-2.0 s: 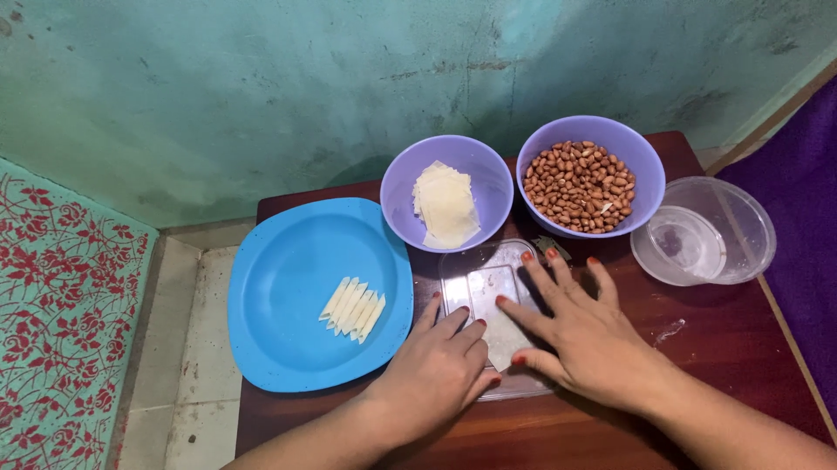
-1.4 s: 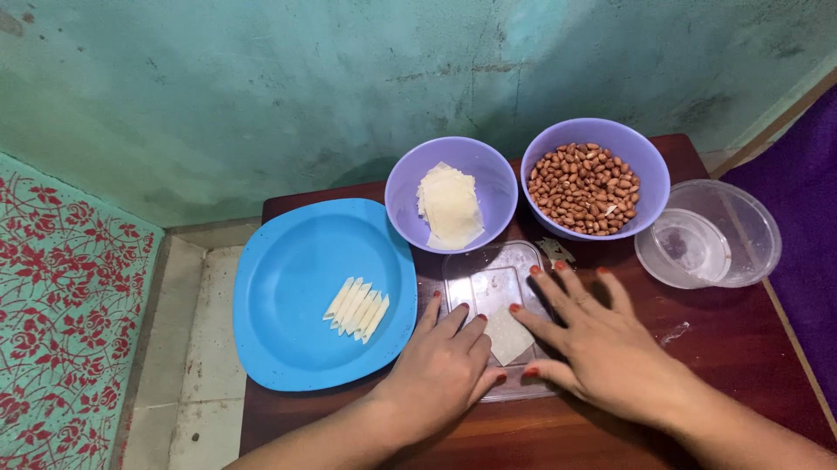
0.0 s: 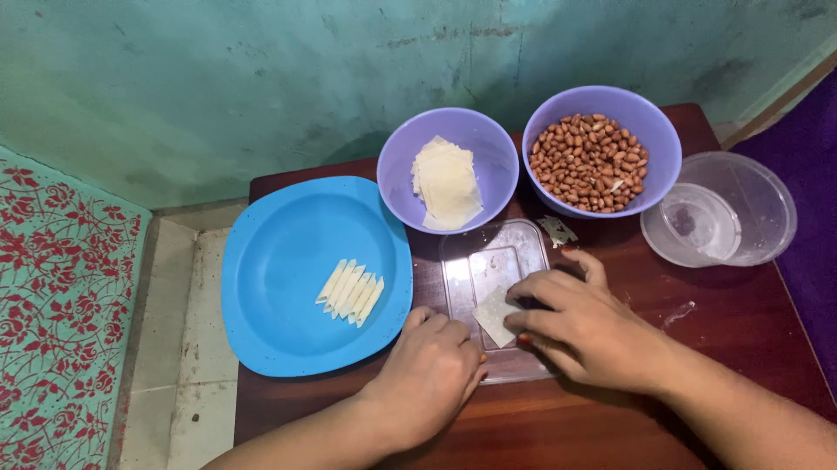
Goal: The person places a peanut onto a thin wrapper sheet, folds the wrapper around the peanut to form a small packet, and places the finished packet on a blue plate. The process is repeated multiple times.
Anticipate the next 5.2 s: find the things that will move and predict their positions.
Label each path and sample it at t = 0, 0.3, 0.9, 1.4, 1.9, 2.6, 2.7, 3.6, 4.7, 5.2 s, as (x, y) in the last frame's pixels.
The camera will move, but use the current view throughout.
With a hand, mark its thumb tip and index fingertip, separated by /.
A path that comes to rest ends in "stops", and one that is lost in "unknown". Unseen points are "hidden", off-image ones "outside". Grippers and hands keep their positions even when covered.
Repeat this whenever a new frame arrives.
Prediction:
left hand: (487, 365)/(469, 362) (489, 356)/(470, 364) (504, 338)/(502, 341) (499, 342)/(503, 340) (500, 346)/(502, 344) (495, 338)/(493, 347) (504, 342)/(496, 346) (498, 332)/(496, 338) (502, 332)/(499, 332) (498, 327)/(497, 326)

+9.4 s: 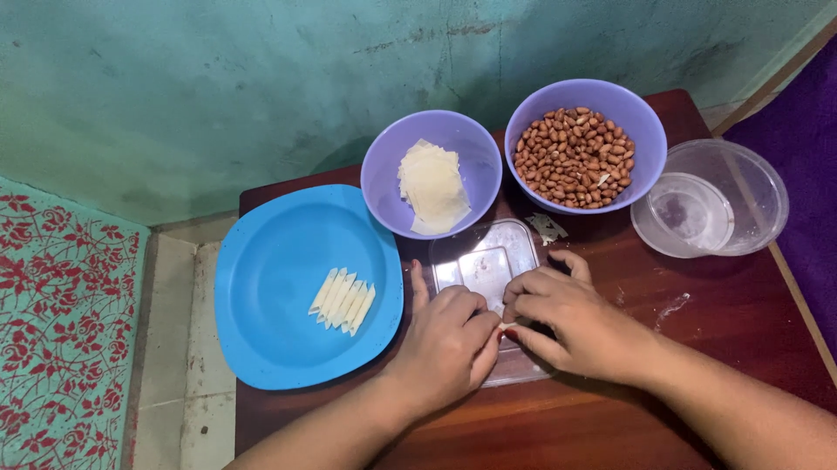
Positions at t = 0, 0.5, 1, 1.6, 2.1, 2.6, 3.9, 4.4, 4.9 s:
thin pale wrapper sheet: (504, 325) (501, 325) (496, 321) (496, 322) (497, 318) (494, 328) (470, 312) (304, 259) (315, 276)
left hand: (497, 332)/(493, 330) (497, 332)/(491, 330) (492, 325)/(490, 323) (491, 319)/(483, 326) (492, 325)/(486, 317) (492, 330)/(492, 329) (456, 323)/(451, 318) (293, 265)/(301, 269) (306, 285)/(312, 285)
right hand: (511, 334)/(514, 328) (511, 326)/(517, 328) (509, 324)/(510, 326) (505, 325)/(504, 321) (504, 320)/(500, 313) (507, 331)/(500, 329) (526, 321)/(499, 318) (523, 318)/(500, 321) (521, 327)/(503, 329)

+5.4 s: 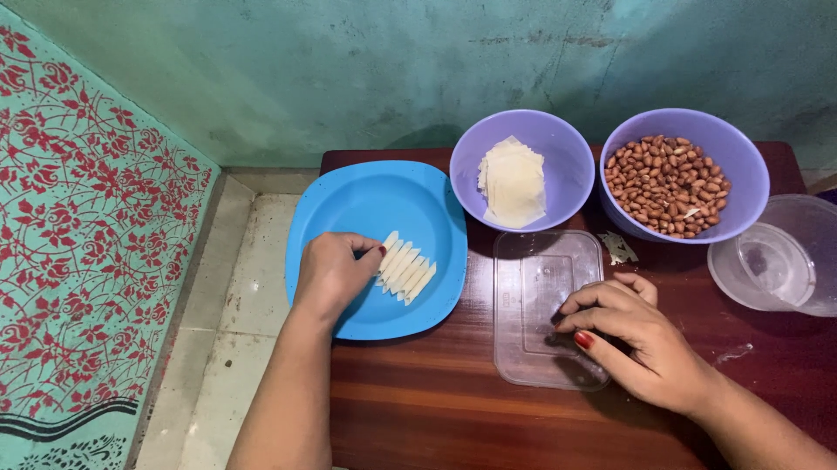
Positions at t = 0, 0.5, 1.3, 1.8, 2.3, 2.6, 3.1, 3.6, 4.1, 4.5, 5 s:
left hand: (378, 250)/(383, 256) (377, 250)/(381, 253) (376, 249)/(379, 258) (378, 247)/(379, 259) (375, 248)/(379, 259) (373, 246)/(379, 258) (437, 224)/(433, 212) (495, 188)/(509, 193) (501, 158)/(501, 141) (490, 166)/(506, 149) (485, 159)/(503, 160)
right hand: (581, 336)/(560, 335) (580, 335)/(557, 336) (582, 332)/(558, 335) (582, 330)/(557, 335) (583, 329)/(558, 334) (584, 327)/(558, 334) (569, 337)/(597, 346) (574, 333)/(587, 339) (576, 329)/(585, 337) (579, 324)/(593, 333) (608, 324)/(616, 324)

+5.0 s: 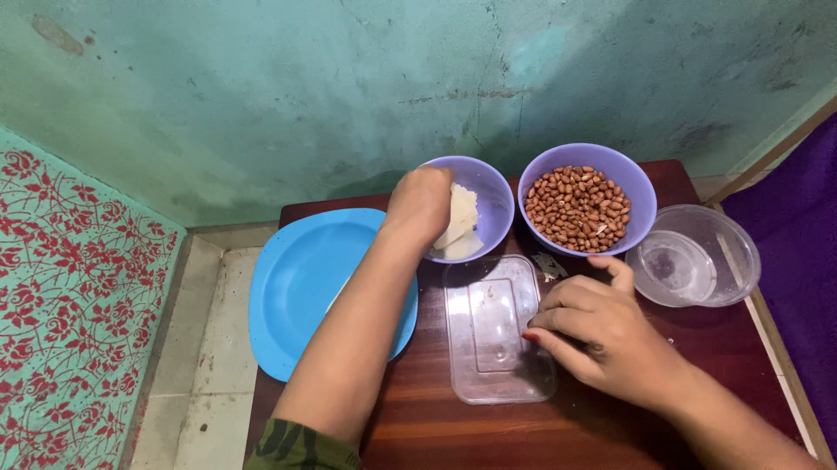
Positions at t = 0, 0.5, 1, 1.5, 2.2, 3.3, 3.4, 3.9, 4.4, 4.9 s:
square pale wrapper sheet: (456, 217) (455, 219) (466, 253) (487, 223) (497, 332) (507, 335) (509, 335) (511, 335) (493, 343) (511, 341)
small translucent wrapper sheet: hidden hidden hidden hidden hidden hidden hidden (475, 311) (478, 291) (482, 297)
left hand: (424, 199)/(440, 198) (437, 205)/(441, 204) (453, 244)/(463, 226) (441, 220)/(448, 174) (485, 330)/(484, 334) (502, 355)/(498, 349) (507, 361)/(499, 349) (474, 323)/(481, 329) (466, 315)/(465, 276) (480, 363)/(479, 363)
right hand: (528, 335)/(536, 334) (554, 277)/(541, 245) (496, 243)/(488, 246) (495, 219)/(486, 216) (516, 332)/(509, 321) (528, 332)/(521, 301) (526, 331)/(519, 300) (527, 329)/(518, 304) (515, 340)/(497, 321) (541, 329)/(522, 330)

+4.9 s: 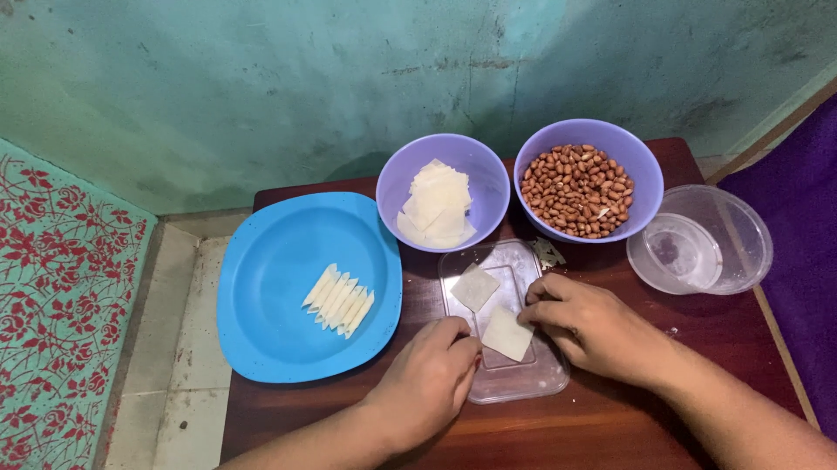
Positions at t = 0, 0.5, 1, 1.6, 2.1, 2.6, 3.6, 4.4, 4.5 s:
left hand: (475, 358)/(473, 358) (491, 360)/(489, 345) (504, 368)/(501, 342) (489, 356)/(491, 350) (497, 369)/(488, 350) (498, 372)/(494, 349) (492, 370)/(484, 352) (490, 356)/(476, 327) (494, 369)/(484, 341)
right hand: (540, 321)/(520, 321) (526, 343)/(517, 328) (518, 360)/(527, 359) (522, 322)/(512, 309) (526, 353)/(513, 331) (521, 371)/(509, 344) (536, 353)/(538, 337) (567, 333)/(526, 323) (565, 337)/(524, 328)

